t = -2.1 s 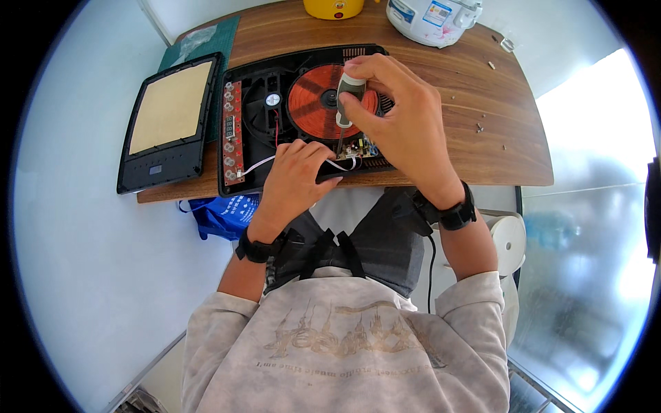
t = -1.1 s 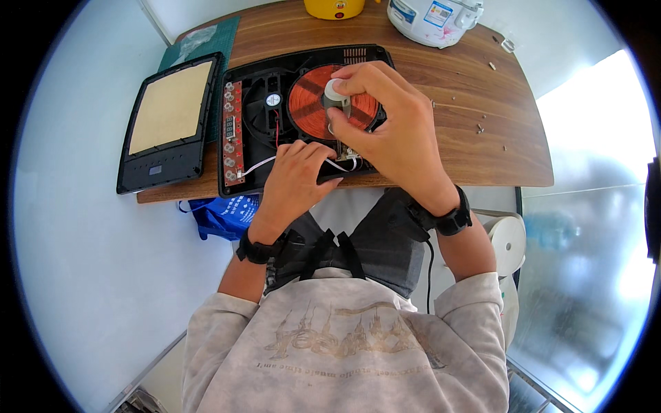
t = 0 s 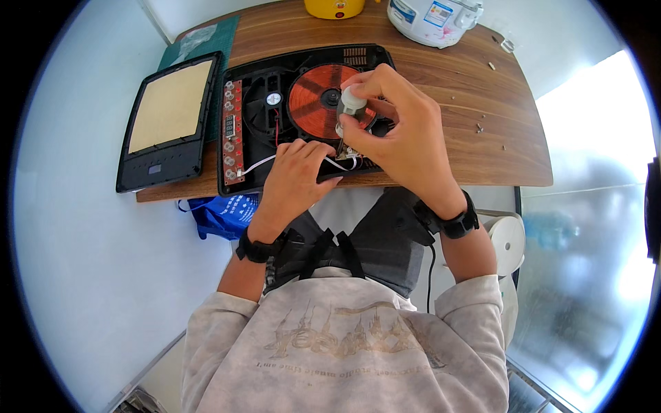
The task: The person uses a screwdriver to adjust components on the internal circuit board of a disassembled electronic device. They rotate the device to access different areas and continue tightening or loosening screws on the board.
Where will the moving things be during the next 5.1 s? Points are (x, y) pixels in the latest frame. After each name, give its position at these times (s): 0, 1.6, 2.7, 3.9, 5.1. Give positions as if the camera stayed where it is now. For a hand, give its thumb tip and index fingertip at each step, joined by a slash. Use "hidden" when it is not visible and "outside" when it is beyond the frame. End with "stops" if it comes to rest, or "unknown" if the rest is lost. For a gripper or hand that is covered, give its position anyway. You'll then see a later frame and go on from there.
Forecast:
grey and white screwdriver: (350, 109) (366, 113) (435, 145) (435, 149) (470, 162)
left hand: (335, 179)/(330, 153) (337, 179)/(332, 151) (331, 155)/(338, 155) (330, 157)/(331, 153) (333, 150)/(332, 144)
right hand: (342, 119)/(358, 95) (352, 121)/(370, 86) (420, 145)/(454, 117) (423, 152)/(456, 123) (447, 158)/(453, 145)

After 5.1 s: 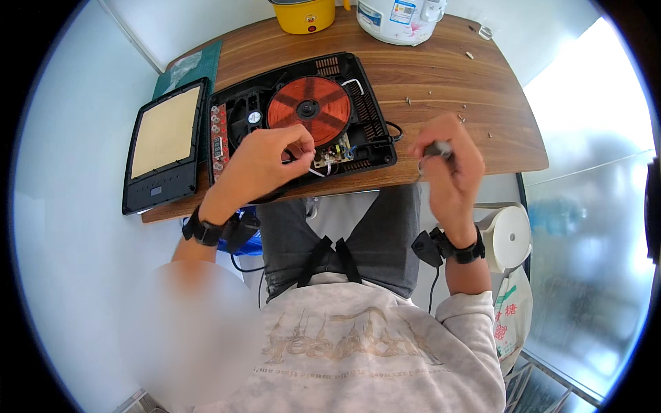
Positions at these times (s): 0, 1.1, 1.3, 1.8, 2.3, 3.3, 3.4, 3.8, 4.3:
grey and white screwdriver: (435, 152) (433, 142) (440, 139) (455, 134) (443, 149) (416, 183) (412, 181) (405, 158) (396, 147)
black induction cooker base: (294, 126) (294, 126) (294, 126) (294, 126) (296, 127) (295, 138) (292, 144) (285, 152) (286, 166)
round copper induction coil: (308, 109) (308, 109) (308, 109) (308, 109) (308, 109) (307, 115) (303, 118) (290, 120) (281, 136)
left hand: (309, 160)/(309, 154) (280, 173)/(283, 171) (276, 177)/(278, 175) (267, 178)/(269, 174) (257, 151)/(256, 135) (226, 165)/(229, 152) (227, 176)/(229, 163) (244, 217)/(249, 195) (284, 261)/(277, 216)
right hand: (412, 152)/(414, 138) (426, 140)/(430, 136) (428, 140)/(429, 136) (447, 137)/(448, 122) (443, 143)/(440, 131) (393, 169)/(395, 152) (389, 159)/(391, 140) (379, 131)/(379, 113) (363, 120)/(364, 99)

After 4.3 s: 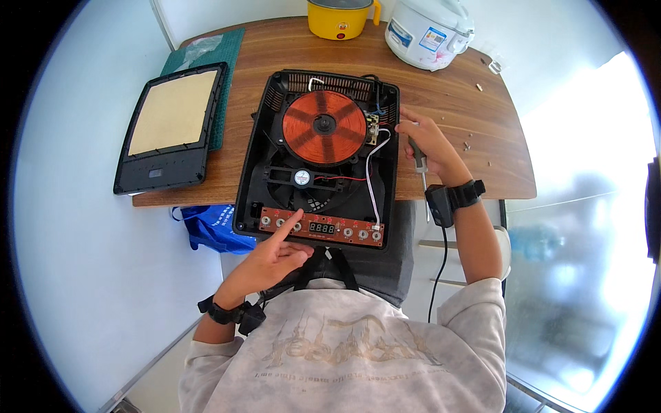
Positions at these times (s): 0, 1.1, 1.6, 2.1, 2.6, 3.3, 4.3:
grey and white screwdriver: (418, 157) (406, 216) (399, 216) (404, 209) (413, 205) (451, 203) (347, 116)
round copper induction coil: (324, 126) (328, 127) (331, 82) (319, 72) (312, 84) (317, 74) (321, 80)
left hand: (303, 255)/(297, 209) (290, 156)/(314, 144) (294, 87)/(297, 72) (286, 69)/(281, 64) (282, 99)/(282, 83) (283, 92)/(289, 82) (285, 99)/(292, 91)
right hand: (395, 128)/(392, 110) (385, 210)/(390, 182) (384, 212)/(385, 187) (388, 207)/(387, 184) (397, 204)/(394, 180) (435, 210)/(441, 180) (365, 131)/(356, 108)

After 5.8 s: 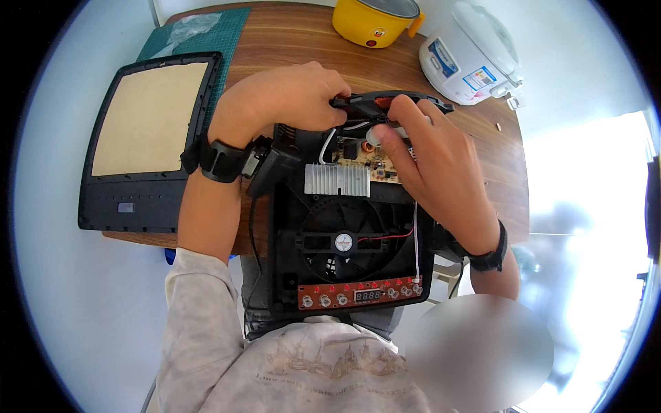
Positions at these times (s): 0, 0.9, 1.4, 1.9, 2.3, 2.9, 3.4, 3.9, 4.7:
grey and white screwdriver: (384, 135) (378, 128) (394, 119) (393, 110) (395, 112) (389, 108) (390, 106) (400, 145) (399, 154)
right hand: (382, 134)/(393, 116) (372, 121)/(392, 101) (383, 121)/(405, 95) (386, 117)/(421, 91) (389, 110)/(421, 93) (393, 105)/(412, 86) (380, 110)/(402, 83) (393, 147)/(403, 129) (392, 150)/(407, 146)

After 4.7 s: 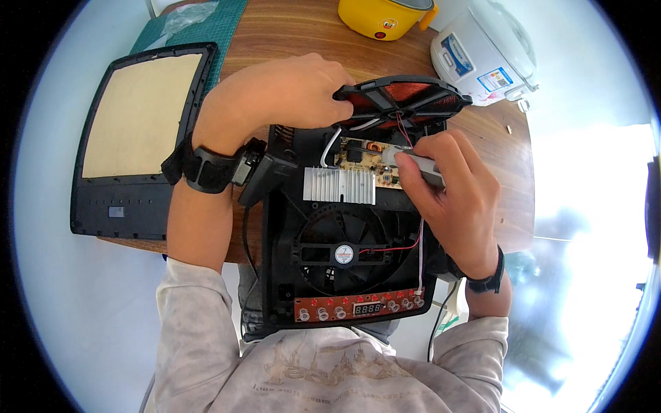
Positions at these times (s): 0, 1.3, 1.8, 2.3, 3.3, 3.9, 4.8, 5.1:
grey and white screwdriver: (407, 163) (383, 153) (393, 145) (397, 129) (393, 107) (388, 105) (404, 129) (405, 131)
right hand: (399, 157)/(417, 154) (373, 146)/(395, 132) (389, 148)/(405, 122) (382, 128)/(403, 93) (390, 109)/(420, 91) (388, 105)/(417, 87) (394, 140)/(416, 100) (394, 141)/(419, 103)

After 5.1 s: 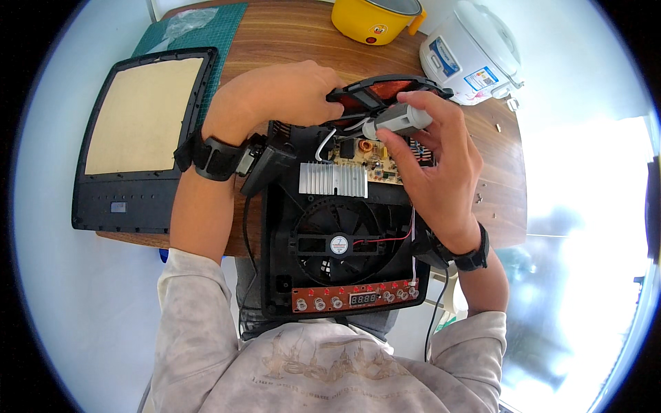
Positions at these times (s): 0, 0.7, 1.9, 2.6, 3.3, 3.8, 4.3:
grey and white screwdriver: (390, 123) (391, 125) (385, 114) (380, 104) (401, 130) (398, 135) (400, 139)
left hand: (335, 107)/(329, 99) (335, 109)/(330, 100) (334, 111)/(329, 102) (329, 110)/(327, 102) (333, 113)/(329, 100) (335, 118)/(327, 112) (333, 120)/(324, 116)
right hand: (381, 133)/(402, 98) (382, 134)/(402, 100) (381, 125)/(407, 87) (393, 106)/(410, 89) (395, 137)/(408, 108) (394, 145)/(403, 114) (395, 147)/(407, 119)

